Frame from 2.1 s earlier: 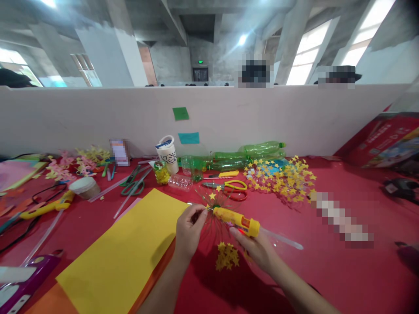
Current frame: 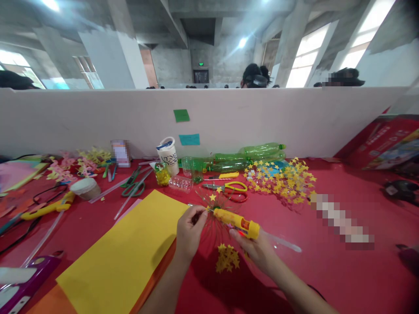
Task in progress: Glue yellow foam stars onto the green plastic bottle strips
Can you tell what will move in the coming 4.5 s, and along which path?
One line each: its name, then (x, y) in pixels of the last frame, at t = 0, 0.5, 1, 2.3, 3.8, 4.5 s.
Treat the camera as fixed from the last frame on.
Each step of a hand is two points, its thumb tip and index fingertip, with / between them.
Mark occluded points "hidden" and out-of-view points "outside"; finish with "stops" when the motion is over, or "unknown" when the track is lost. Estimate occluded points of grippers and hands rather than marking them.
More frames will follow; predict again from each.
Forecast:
yellow hot glue gun: (237, 222) (237, 223) (250, 216) hidden (252, 229) (252, 229)
green bottle top cut into strips: (213, 212) (213, 212) (213, 212) (213, 212) (219, 204) (219, 203)
yellow foam star: (208, 208) (208, 208) (220, 214) (227, 216) (222, 204) (220, 202)
left hand: (207, 213)/(208, 212) (207, 212)/(208, 212) (217, 215)/(214, 218) (223, 216)/(222, 220) (217, 203)/(219, 201) (218, 205)/(221, 202)
right hand: (231, 230)/(228, 234) (231, 231)/(231, 237) (244, 220)/(245, 220) (235, 221)/(229, 220) (228, 204)/(227, 206) (226, 203)/(225, 204)

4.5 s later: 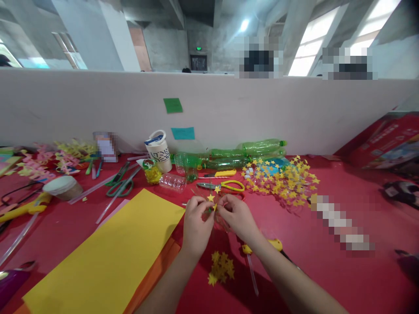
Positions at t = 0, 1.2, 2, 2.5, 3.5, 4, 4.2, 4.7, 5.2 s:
left hand: (212, 210)/(215, 206) (210, 208)/(213, 203) (212, 212)/(216, 200) (192, 205)/(192, 195) (196, 218)/(203, 206) (194, 228)/(201, 218) (197, 228)/(205, 219) (215, 245)/(215, 254) (222, 246)/(225, 253)
right hand: (221, 208)/(220, 209) (236, 193)/(237, 196) (231, 201)/(229, 204) (235, 208)/(236, 210) (232, 262)/(231, 260) (219, 258)/(220, 258) (219, 257)/(220, 258) (226, 254)/(221, 252) (227, 256)/(221, 250)

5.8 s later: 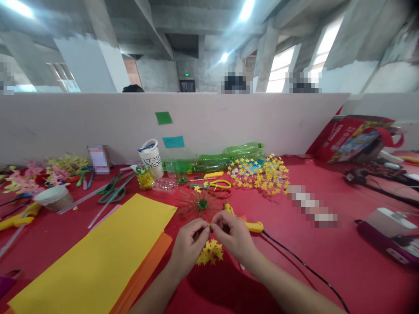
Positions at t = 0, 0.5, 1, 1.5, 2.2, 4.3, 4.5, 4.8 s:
yellow hot glue gun: (238, 221) (231, 221) (226, 213) (220, 217) (219, 217) (219, 217) (218, 218) (226, 211)
yellow foam star: (210, 227) (191, 210) (191, 209) (192, 211) stops
left hand: (210, 228)/(212, 237) (189, 213)/(193, 219) (190, 212)/(193, 219) (191, 213)/(194, 219) (191, 214)/(194, 220) (190, 213)/(194, 220) (191, 213)/(194, 220) (194, 214)/(198, 220)
right hand: (214, 224)/(213, 227) (245, 228)/(240, 224) (223, 221)/(227, 222) (216, 225)/(210, 221) (216, 224)/(211, 226) (216, 227)/(215, 233) (216, 227)/(214, 230) (220, 219)/(219, 218)

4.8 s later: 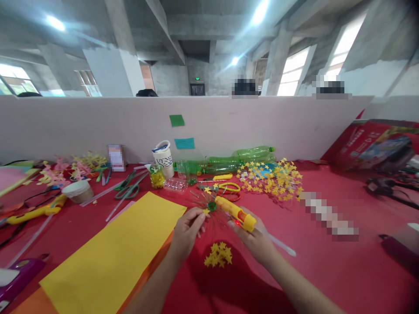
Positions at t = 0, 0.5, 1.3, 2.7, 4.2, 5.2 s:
yellow hot glue gun: (236, 214) (218, 209) (218, 209) (231, 219) (230, 219) (248, 207)
yellow foam star: (206, 212) hidden hidden (200, 207) stops
left hand: (205, 214)/(208, 221) (225, 236)/(228, 246) (224, 237)/(227, 249) (199, 211)/(201, 216) (199, 210)/(201, 216) (196, 209)/(198, 215)
right hand: (230, 222)/(229, 221) (232, 212)/(228, 205) (244, 207)/(243, 218) (226, 228)/(223, 230) (225, 227)/(219, 226) (241, 215)/(241, 212)

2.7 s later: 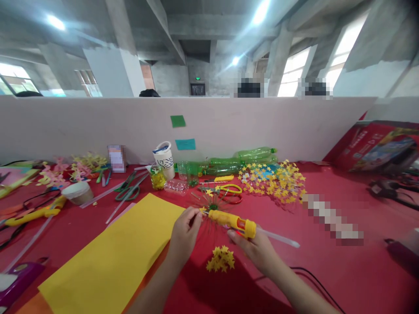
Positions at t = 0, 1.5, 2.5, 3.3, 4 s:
yellow hot glue gun: (234, 222) (233, 222) (251, 210) (251, 234) (253, 236)
yellow foam star: (202, 210) (203, 210) (200, 209) (219, 211) (227, 205)
left hand: (202, 214)/(204, 219) (202, 213)/(204, 219) (198, 212)/(200, 218) (217, 215)/(220, 225) (221, 210)/(223, 219)
right hand: (229, 232)/(226, 233) (228, 231)/(222, 230) (245, 219)/(244, 216) (254, 225)/(250, 222) (236, 207)/(231, 209)

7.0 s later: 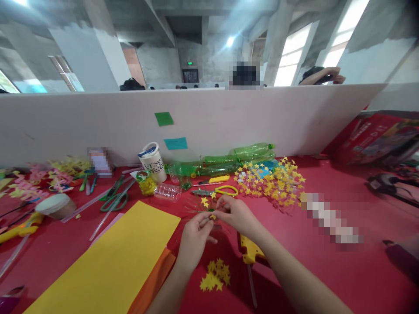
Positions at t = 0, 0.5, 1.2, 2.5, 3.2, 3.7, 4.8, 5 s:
yellow foam star: (213, 216) (212, 214) (210, 202) (209, 200) (209, 201) (200, 197) stops
left hand: (215, 220)/(215, 213) (214, 219)/(213, 211) (209, 217)/(207, 208) (158, 208)/(167, 219) (190, 210)/(187, 203) (186, 208)/(183, 201) (199, 240)/(205, 239) (200, 239)/(205, 240)
right hand: (215, 213)/(218, 210) (215, 210)/(219, 210) (226, 200)/(227, 204) (219, 205)/(213, 200) (228, 210)/(228, 214) (219, 223)/(217, 223) (214, 272)/(218, 271) (214, 278)/(218, 277)

